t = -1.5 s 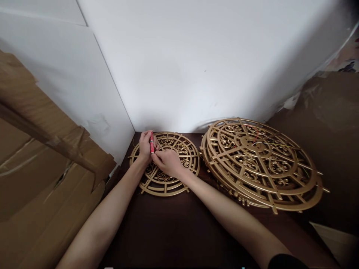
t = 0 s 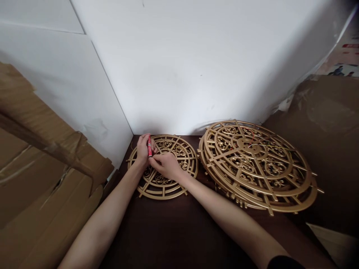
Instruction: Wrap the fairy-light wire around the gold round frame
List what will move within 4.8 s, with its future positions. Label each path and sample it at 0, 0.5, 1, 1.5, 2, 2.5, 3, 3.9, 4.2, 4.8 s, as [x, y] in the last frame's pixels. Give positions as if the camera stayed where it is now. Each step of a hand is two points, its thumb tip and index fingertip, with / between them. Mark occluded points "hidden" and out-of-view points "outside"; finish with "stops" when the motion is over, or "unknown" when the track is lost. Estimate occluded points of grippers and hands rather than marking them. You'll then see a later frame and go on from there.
right hand: [150, 160]/[155, 168] [149, 159]/[155, 166] [149, 158]/[154, 162] [152, 158]/[154, 162] [153, 158]/[156, 161] [154, 157]/[155, 158] [152, 158]/[155, 160] [152, 158]/[156, 163] stops

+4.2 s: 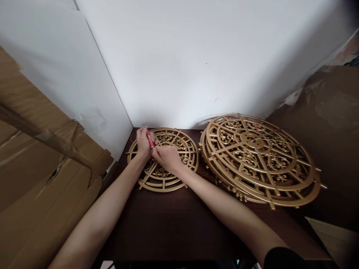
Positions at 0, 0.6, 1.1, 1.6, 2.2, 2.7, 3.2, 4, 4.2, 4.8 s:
right hand: [153, 150]/[156, 155] [151, 151]/[156, 156] [154, 148]/[154, 153] [156, 144]/[154, 151] [158, 142]/[160, 151] [160, 141]/[157, 150] [163, 136]/[161, 151] [153, 146]/[153, 150] [152, 148]/[153, 152] [153, 150]/[156, 155]

